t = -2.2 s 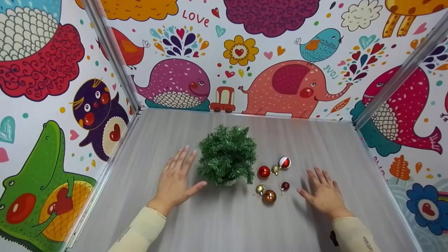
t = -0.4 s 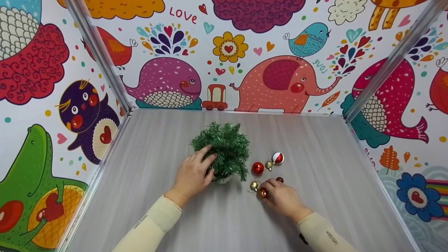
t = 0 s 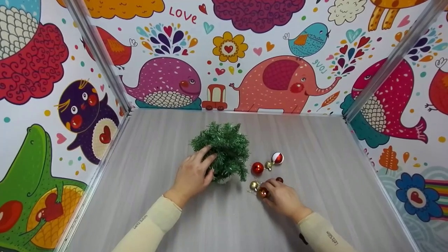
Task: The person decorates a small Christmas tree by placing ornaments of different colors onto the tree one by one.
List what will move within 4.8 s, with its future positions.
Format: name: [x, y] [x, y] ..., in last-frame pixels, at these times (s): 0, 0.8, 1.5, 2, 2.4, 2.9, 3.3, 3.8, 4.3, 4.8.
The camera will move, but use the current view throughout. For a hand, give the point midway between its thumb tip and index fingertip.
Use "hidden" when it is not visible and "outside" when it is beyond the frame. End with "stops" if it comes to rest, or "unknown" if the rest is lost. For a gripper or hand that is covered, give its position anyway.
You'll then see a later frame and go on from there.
large copper ball ornament: [263, 192] [263, 193] [267, 191] [263, 188] [257, 185] [255, 184] [252, 184] [249, 185] [245, 185] [243, 185]
left hand: [214, 165] [214, 165] [214, 165] [214, 165] [214, 165] [215, 165] [214, 165] [214, 165] [227, 177] [232, 182]
right hand: [262, 196] [262, 197] [266, 196] [262, 191] [257, 189] [255, 188] [253, 189] [251, 190] [248, 190] [247, 190]

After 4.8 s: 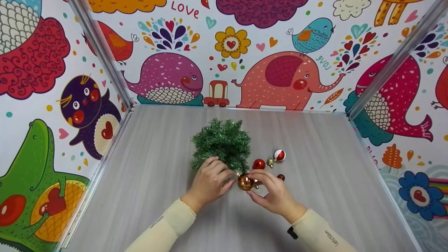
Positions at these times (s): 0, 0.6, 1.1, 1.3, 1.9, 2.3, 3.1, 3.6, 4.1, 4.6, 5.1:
large copper ball ornament: [245, 182] [247, 181] [245, 182] [244, 182] [230, 183] [226, 177] [237, 184] [237, 185] [238, 177] stops
left hand: [233, 179] [231, 177] [231, 175] [232, 176] [231, 175] [232, 174] [236, 176] [234, 177] [232, 170] [230, 165] [229, 170]
right hand: [248, 187] [250, 186] [247, 186] [246, 185] [243, 184] [240, 180] [239, 179] [241, 180] [245, 172] [242, 169] [243, 173]

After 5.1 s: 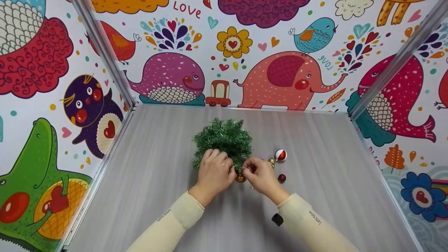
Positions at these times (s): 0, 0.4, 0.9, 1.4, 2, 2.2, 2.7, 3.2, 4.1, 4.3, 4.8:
left hand: [230, 169] [229, 172] [229, 170] [227, 166] [221, 165] stops
right hand: [244, 173] [244, 175] [243, 172] [246, 173] [258, 179] [260, 180] [266, 179] [264, 181] [259, 183] stops

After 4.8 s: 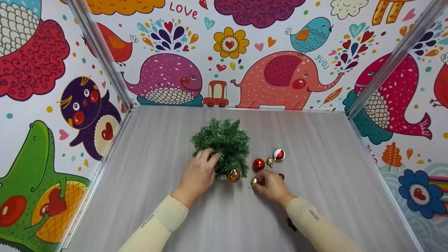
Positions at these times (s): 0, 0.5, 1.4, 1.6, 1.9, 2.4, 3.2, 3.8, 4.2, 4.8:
left hand: [217, 165] [214, 164] [208, 161] [207, 160] stops

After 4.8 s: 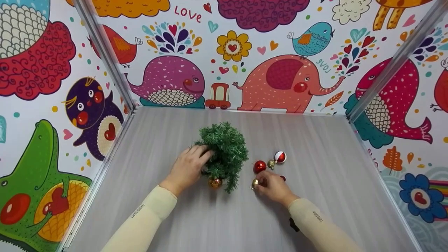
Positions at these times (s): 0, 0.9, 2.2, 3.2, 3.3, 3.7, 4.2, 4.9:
small gold ball ornament: [255, 183] [254, 169] [248, 166] [246, 166] [247, 166] [245, 173] [239, 178] [236, 178]
left hand: [207, 160] [207, 159] [219, 165] [237, 176] [236, 175] [235, 173] stops
right hand: [256, 187] [253, 174] [249, 171] [247, 170] [247, 171] [246, 178] [247, 175] [239, 176]

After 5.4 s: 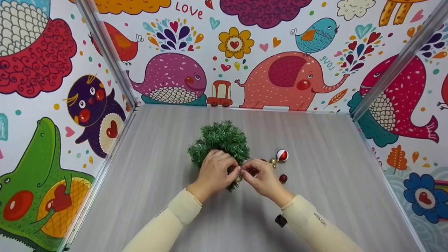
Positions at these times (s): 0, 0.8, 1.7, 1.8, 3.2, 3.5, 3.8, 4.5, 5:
small gold ball ornament: [238, 178] [242, 171] [245, 170] stops
left hand: [236, 170] [234, 164] [234, 163] [235, 164] [227, 166] [220, 164] [217, 165] stops
right hand: [242, 175] [246, 164] [245, 166] [245, 166] [255, 166] [260, 171] [264, 173] [286, 172] [283, 181]

